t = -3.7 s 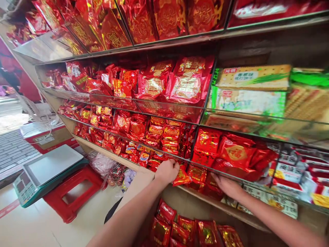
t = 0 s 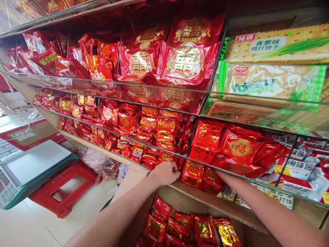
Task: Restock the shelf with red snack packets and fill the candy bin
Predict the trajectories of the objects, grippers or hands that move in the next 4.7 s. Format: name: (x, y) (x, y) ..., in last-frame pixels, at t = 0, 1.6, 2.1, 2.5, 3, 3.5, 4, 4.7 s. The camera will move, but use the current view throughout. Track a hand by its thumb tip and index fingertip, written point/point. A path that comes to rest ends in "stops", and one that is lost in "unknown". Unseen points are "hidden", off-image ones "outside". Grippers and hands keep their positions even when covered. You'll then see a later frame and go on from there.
red and gold snack packet: (204, 229) (204, 229) (204, 229) (204, 229) (204, 229) (204, 229) outside (242, 196)
left hand: (179, 173)/(177, 174) (178, 173)/(176, 174) (177, 174)/(176, 174) (177, 173)/(176, 174) (178, 174)/(176, 173) (179, 176)/(177, 174) (181, 178)/(178, 175) (240, 202)/(240, 203)

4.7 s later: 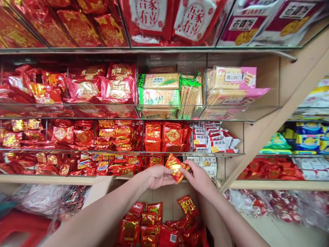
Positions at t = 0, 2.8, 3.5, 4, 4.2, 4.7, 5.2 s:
red and gold snack packet: (155, 210) (155, 210) (155, 210) (154, 208) (153, 202) (173, 196) (178, 163)
right hand: (182, 169)/(181, 165) (190, 173)/(188, 173) (191, 178)/(189, 177) stops

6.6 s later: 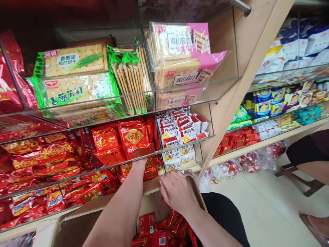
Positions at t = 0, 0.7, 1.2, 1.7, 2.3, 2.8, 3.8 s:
red and gold snack packet: hidden hidden hidden hidden hidden (130, 246) (143, 190)
right hand: (162, 183)/(160, 182) (162, 184)/(160, 183) (162, 186)/(161, 185) (163, 189)/(162, 187) (163, 193)/(161, 189) (162, 189)/(160, 187) (147, 191)/(148, 181)

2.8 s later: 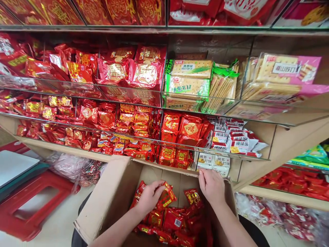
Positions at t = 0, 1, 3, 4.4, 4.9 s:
red and gold snack packet: (166, 196) (191, 163) hidden (191, 163) (177, 164)
left hand: (163, 186)/(166, 183) (149, 153)/(150, 152) (144, 153)/(143, 156) stops
right hand: (201, 173)/(199, 171) (196, 165)/(196, 160) unknown

